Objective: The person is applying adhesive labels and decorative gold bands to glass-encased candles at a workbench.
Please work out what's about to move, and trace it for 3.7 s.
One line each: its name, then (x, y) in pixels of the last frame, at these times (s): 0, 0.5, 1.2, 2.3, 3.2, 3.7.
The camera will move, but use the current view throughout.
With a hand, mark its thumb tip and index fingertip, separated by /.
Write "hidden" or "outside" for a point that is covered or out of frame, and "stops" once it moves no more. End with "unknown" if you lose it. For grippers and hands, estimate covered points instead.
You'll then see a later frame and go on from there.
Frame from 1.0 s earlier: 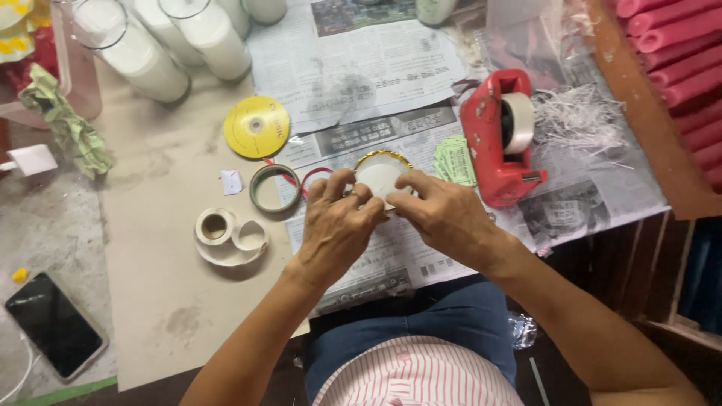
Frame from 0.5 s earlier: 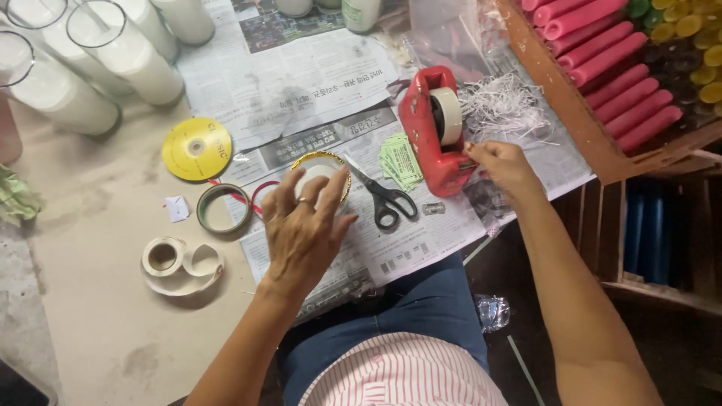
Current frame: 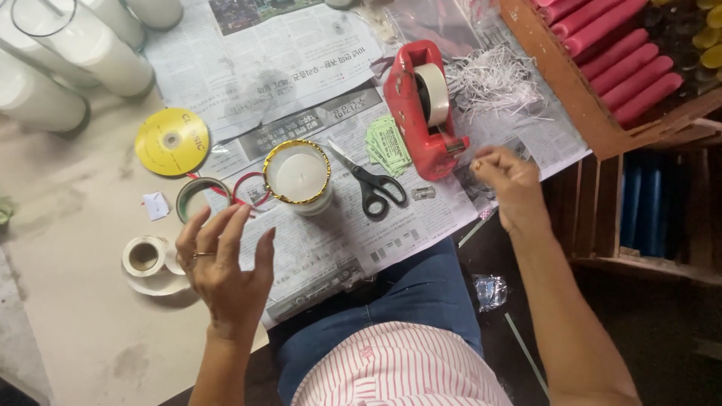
short strip of clear adhesive tape: (469, 165) (438, 194) (315, 227) (316, 217) (302, 198) (299, 211)
left hand: (272, 227)/(248, 207) (303, 223)/(250, 171) (285, 240)/(280, 227) (296, 226)/(290, 223) (284, 200)/(276, 199) (278, 221)/(278, 216)
right hand: (471, 168)/(473, 173) (448, 191)/(448, 187) (333, 226)/(339, 232) (336, 207)/(340, 203) (323, 190)/(336, 179) (320, 217)/(318, 214)

